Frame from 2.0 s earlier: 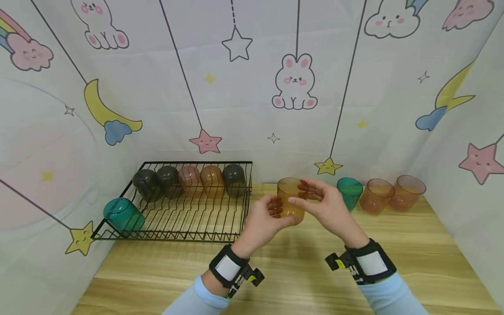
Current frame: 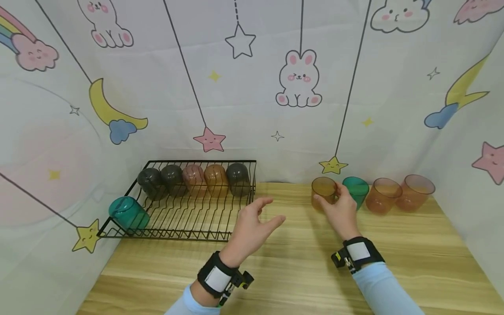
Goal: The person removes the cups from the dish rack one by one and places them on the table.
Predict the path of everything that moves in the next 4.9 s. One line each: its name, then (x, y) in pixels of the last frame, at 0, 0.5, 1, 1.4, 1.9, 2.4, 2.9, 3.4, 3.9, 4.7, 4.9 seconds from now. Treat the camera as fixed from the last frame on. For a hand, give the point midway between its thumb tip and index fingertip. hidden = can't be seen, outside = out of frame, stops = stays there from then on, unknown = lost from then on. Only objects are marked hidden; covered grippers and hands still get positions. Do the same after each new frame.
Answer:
teal translucent cup: (129, 214) (129, 214) (129, 214) (129, 214) (128, 212) (128, 210) (132, 212) (143, 212) (162, 199) (207, 194) (224, 197)
left hand: (274, 206) (267, 202) (206, 185) (155, 179) (140, 189) (141, 199) (138, 204) (146, 203) (163, 190) (206, 191) (223, 195)
right hand: (321, 188) (324, 188) (330, 188) (339, 194) (325, 207) (318, 211) (315, 212) (317, 213) (317, 213) (314, 212) (312, 211)

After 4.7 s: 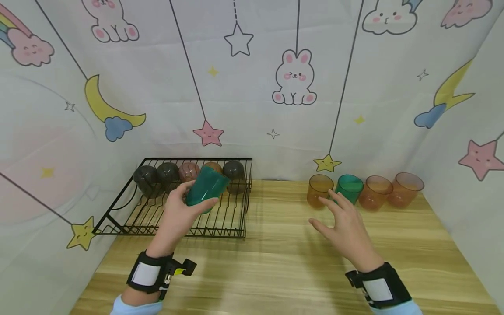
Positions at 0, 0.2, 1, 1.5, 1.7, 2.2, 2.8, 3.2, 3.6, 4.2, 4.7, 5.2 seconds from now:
teal translucent cup: (207, 188) (224, 192) (268, 200) (280, 205) (280, 206) (283, 208) (285, 205) (295, 194) (294, 191) (291, 189) (294, 191) (294, 193)
left hand: (204, 188) (220, 192) (258, 200) (272, 204) (275, 206) (280, 211) (275, 209) (269, 207) (269, 206) unknown
right hand: (309, 208) (308, 207) (298, 197) (286, 194) (285, 194) (283, 198) (285, 196) (294, 189) (290, 188) (288, 186) (292, 185) (301, 196)

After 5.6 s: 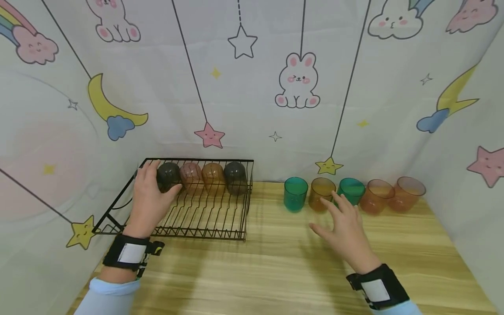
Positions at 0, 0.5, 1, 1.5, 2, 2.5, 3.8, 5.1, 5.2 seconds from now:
dark gray translucent cup: (149, 178) (150, 178) (151, 179) (154, 179) (154, 180) (152, 186) (196, 181) (278, 202) (278, 203)
left hand: (166, 172) (148, 170) (149, 169) (155, 170) (154, 175) (151, 180) (190, 180) (269, 204) (271, 204)
right hand: (310, 210) (309, 212) (305, 213) (302, 216) (300, 219) (301, 218) (302, 216) (294, 203) (295, 201)

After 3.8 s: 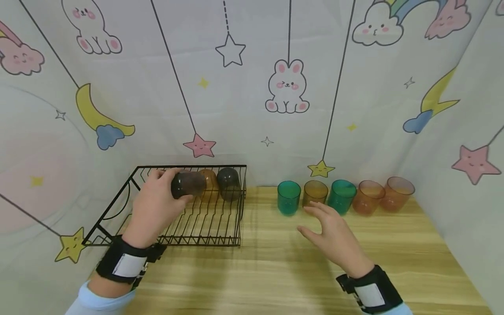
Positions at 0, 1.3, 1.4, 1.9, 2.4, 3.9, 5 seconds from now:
dark gray translucent cup: (188, 185) (270, 202) (270, 203) (274, 208) (276, 209) (367, 212) (408, 220)
left hand: (182, 184) (262, 205) (264, 205) (270, 213) (272, 215) (245, 203) (240, 206)
right hand: (295, 216) (286, 203) (287, 202) (284, 196) (279, 196) (368, 202) (409, 213)

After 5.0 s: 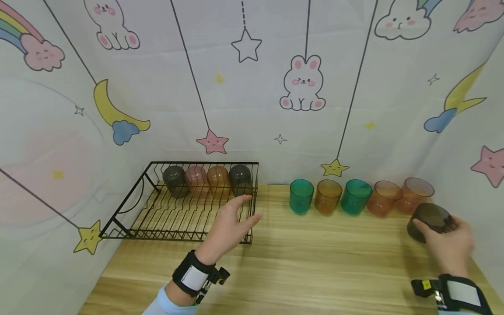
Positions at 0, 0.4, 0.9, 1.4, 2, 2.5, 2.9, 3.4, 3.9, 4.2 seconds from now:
dark gray translucent cup: (176, 181) (176, 181) (176, 181) (176, 181) (176, 181) (179, 183) (179, 186) (172, 189) (164, 179) (186, 179)
left hand: (252, 204) (249, 203) (222, 182) (181, 162) (170, 167) (175, 172) (178, 178) (169, 180) (161, 173) (181, 174)
right hand: (429, 216) (429, 215) (436, 203) (370, 197) (323, 221) (317, 224) stops

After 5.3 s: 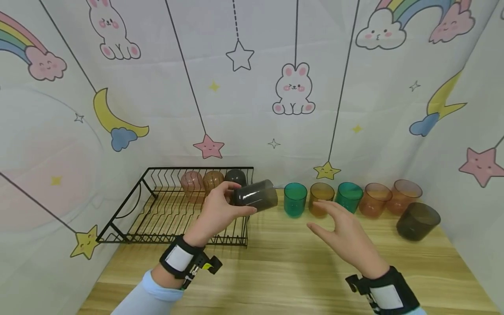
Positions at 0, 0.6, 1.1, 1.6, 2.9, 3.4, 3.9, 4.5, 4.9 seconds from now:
dark gray translucent cup: (256, 197) (270, 199) (278, 203) (280, 207) (285, 214) (312, 215) (362, 220) (382, 220) (387, 220)
left hand: (244, 197) (263, 202) (272, 207) (275, 211) (281, 221) (268, 212) (265, 211) stops
right hand: (305, 212) (297, 201) (293, 196) (287, 196) (283, 204) (310, 205) (359, 208) (380, 212) (384, 214)

